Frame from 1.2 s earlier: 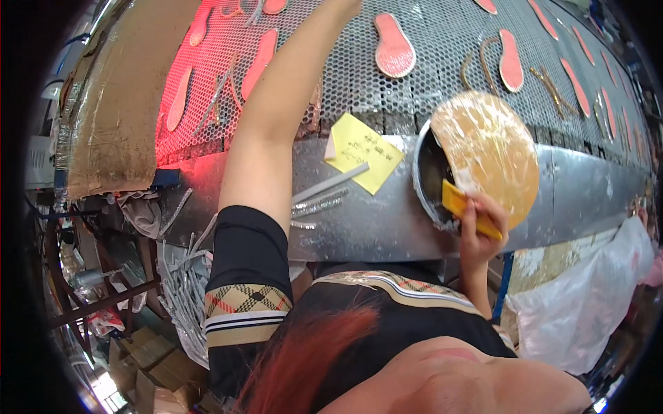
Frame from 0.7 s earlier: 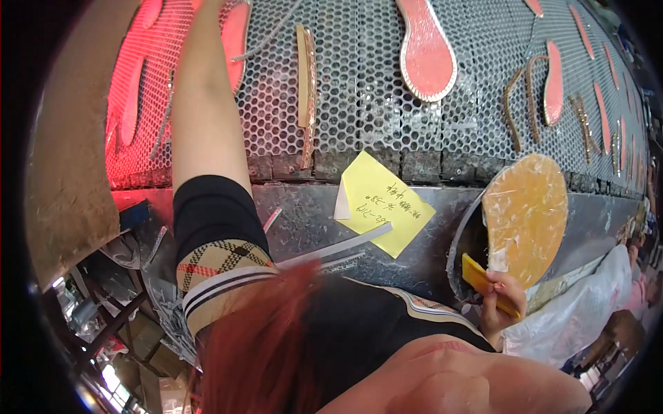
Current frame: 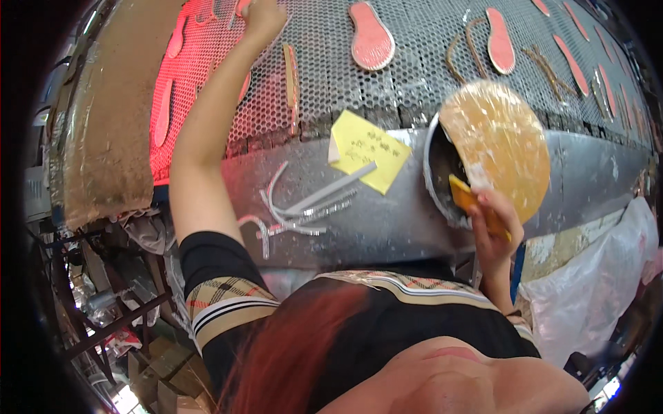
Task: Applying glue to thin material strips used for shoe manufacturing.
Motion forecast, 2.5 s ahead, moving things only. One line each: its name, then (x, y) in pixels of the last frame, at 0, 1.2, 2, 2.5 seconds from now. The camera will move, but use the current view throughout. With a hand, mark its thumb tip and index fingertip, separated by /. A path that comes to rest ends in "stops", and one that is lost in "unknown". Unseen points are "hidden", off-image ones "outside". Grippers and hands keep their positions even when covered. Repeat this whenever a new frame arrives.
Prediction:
yellow glue brush: (477, 206) (464, 212) (455, 210) (449, 206)
thin grey material strip: (331, 188) (368, 216) (364, 203) (373, 205)
thin grey material strip: (280, 29) (289, 110) stops
left hand: (278, 6)/outside (383, 208)/(383, 195) (342, 155)/(367, 160) (348, 202)/(358, 184)
right hand: (473, 208)/(481, 197) (461, 212)/(470, 204) (453, 210)/(458, 204) (446, 203)/(456, 197)

